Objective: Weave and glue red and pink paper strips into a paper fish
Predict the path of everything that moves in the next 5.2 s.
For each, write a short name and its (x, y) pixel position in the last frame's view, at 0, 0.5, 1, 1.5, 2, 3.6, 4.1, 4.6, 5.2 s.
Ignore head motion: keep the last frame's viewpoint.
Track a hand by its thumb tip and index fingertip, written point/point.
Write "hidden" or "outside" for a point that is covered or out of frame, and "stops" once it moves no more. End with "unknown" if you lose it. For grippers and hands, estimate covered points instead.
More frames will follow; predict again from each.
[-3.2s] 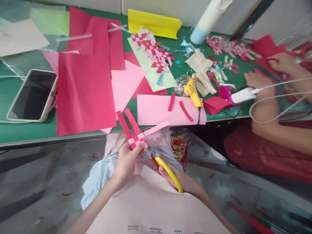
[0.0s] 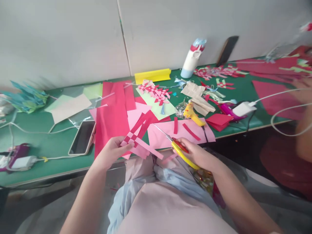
yellow and red handled scissors: (175, 144) (146, 114) (143, 115) (135, 108) (135, 108) (145, 117) (142, 117) (153, 113) (172, 140)
woven red and pink paper strips: (133, 138) (124, 130) (122, 125) (129, 128) (130, 129) (116, 125) (107, 128) (108, 126) (120, 125)
left hand: (136, 145)/(133, 148) (126, 131)/(120, 139) (124, 129)/(116, 133) (130, 131)/(122, 135) unknown
right hand: (171, 147)/(171, 141) (148, 118)/(149, 114) (139, 108)/(139, 110) (134, 123)/(135, 122) (139, 125)/(139, 126) (149, 118)/(149, 112) (145, 119)/(145, 113) (159, 122)/(156, 114) (171, 159)/(168, 148)

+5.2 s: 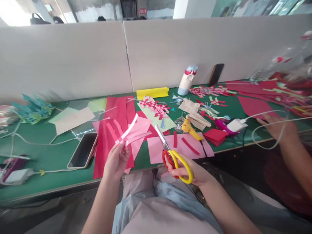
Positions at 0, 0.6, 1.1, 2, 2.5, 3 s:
yellow and red handled scissors: (172, 154) (179, 202) (176, 205) (174, 206) (177, 179) (178, 176)
woven red and pink paper strips: (123, 138) (135, 179) (138, 183) (140, 183) (142, 190) (133, 178)
left hand: (124, 141)/(123, 142) (140, 180)/(139, 179) (144, 181)/(144, 182) (144, 182)/(146, 182) (145, 195)/(141, 186) (139, 179)/(136, 177)
right hand: (172, 173)/(169, 162) (188, 212)/(177, 213) (179, 214)/(177, 216) (179, 217)/(176, 218) (167, 189)/(172, 189) (171, 183)/(171, 182)

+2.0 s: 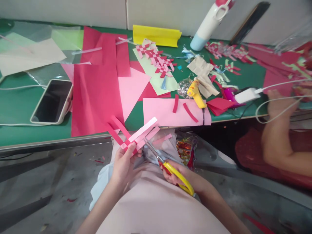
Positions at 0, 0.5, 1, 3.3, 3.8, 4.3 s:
yellow and red handled scissors: (167, 166) (177, 142) (178, 139) hidden hidden (167, 152)
woven red and pink paper strips: (130, 144) (134, 151) (122, 138) (133, 111) (134, 111) (133, 118)
left hand: (136, 143)/(137, 143) (136, 156)/(132, 147) (131, 139)/(126, 138) (145, 112)/(138, 112) (147, 112)/(139, 112) (142, 119)/(140, 120)
right hand: (170, 174)/(164, 173) (162, 151)/(166, 151) (170, 145)/(168, 144) unknown

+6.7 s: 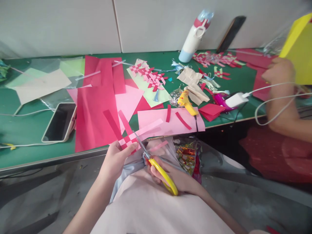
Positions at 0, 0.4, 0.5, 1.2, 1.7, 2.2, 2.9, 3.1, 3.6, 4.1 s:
yellow and red handled scissors: hidden (153, 162) (153, 162) (152, 163) (152, 162) (153, 162) (167, 151) (173, 146) (169, 116) (176, 114)
woven red and pink paper strips: (129, 140) (130, 141) (130, 141) (130, 141) (131, 142) (131, 142) (124, 135) (118, 133) (121, 137) (121, 139)
left hand: (138, 142)/(137, 142) (139, 142)/(138, 143) (140, 142)/(139, 142) (139, 143)/(139, 142) (141, 143)/(140, 143) (141, 143)/(140, 142) (133, 136)/(132, 138) (127, 133)/(127, 133) (133, 140)/(134, 134) (130, 138)/(132, 136)

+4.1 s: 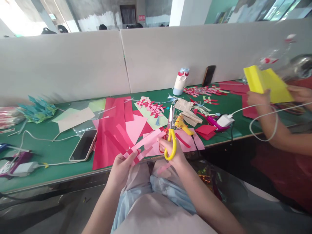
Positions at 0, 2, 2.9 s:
yellow and red handled scissors: (171, 133) (157, 139) (161, 141)
woven red and pink paper strips: (132, 153) (138, 160) (137, 158)
left hand: (138, 150)/(139, 151) (132, 152)/(131, 157) (139, 160)/(142, 157)
right hand: (156, 138)/(167, 141) (146, 148)/(153, 140) (145, 154)/(154, 140)

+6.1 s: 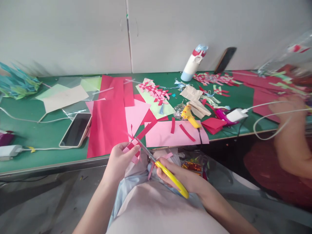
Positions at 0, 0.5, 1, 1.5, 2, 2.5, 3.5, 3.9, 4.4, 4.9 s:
yellow and red handled scissors: (160, 165) (160, 165) (158, 165) (159, 165) (159, 166) (169, 157) (154, 127) (151, 127) stops
woven red and pink paper strips: (133, 146) (133, 146) (132, 147) (133, 147) (133, 148) (129, 142) (124, 129) (124, 130) (124, 127) (122, 128)
left hand: (142, 144)/(138, 151) (142, 144)/(139, 151) (141, 146)/(139, 151) (141, 145)/(139, 151) (141, 146)/(138, 153) (136, 140)/(136, 139) (125, 129)/(123, 126) (124, 124)/(123, 123) (127, 123)/(128, 123) (125, 125)/(127, 125)
right hand: (159, 167)/(161, 165) (159, 167)/(157, 158) (161, 168)/(163, 173) (153, 170)/(160, 178) (153, 173)/(160, 177) (165, 161)/(169, 163) (157, 126)/(160, 124) (153, 126)/(158, 125) (154, 113)/(155, 113) (157, 111)/(154, 114)

